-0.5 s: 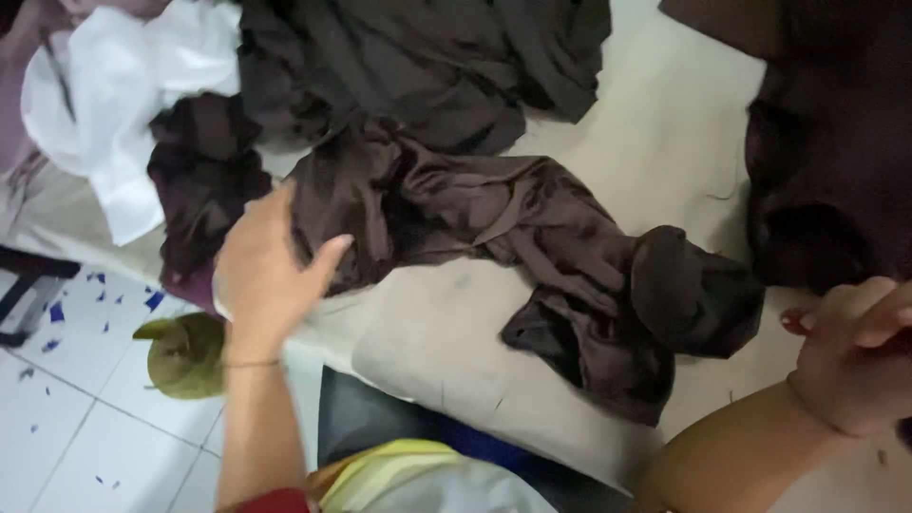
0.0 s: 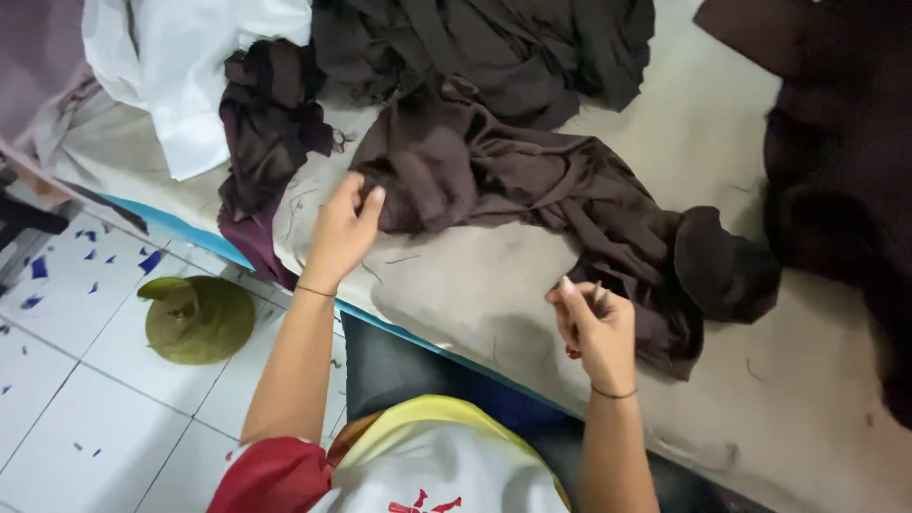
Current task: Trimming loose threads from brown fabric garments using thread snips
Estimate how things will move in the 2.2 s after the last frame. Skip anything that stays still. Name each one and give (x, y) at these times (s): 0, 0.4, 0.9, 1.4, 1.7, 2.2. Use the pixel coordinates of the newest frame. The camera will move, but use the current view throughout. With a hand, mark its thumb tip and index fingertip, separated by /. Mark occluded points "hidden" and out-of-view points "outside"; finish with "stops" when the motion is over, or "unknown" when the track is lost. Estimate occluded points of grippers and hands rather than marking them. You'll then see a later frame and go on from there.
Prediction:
brown garment with elastic waistband: (520, 192) (539, 237) (548, 259) (531, 250) (559, 268) (539, 260)
thread snips: (584, 316) (582, 324) (579, 336) (625, 316) (616, 338) hidden
left hand: (381, 197)/(377, 192) (464, 141)/(475, 148) (466, 168)/(466, 180) (410, 94)/(405, 113) (526, 208)/(512, 200) (379, 320)/(416, 302)
right hand: (568, 284)/(553, 297) (492, 313)/(581, 255) (555, 315)/(560, 305) (613, 306)/(609, 277) (594, 299)/(605, 275) (610, 355)/(573, 315)

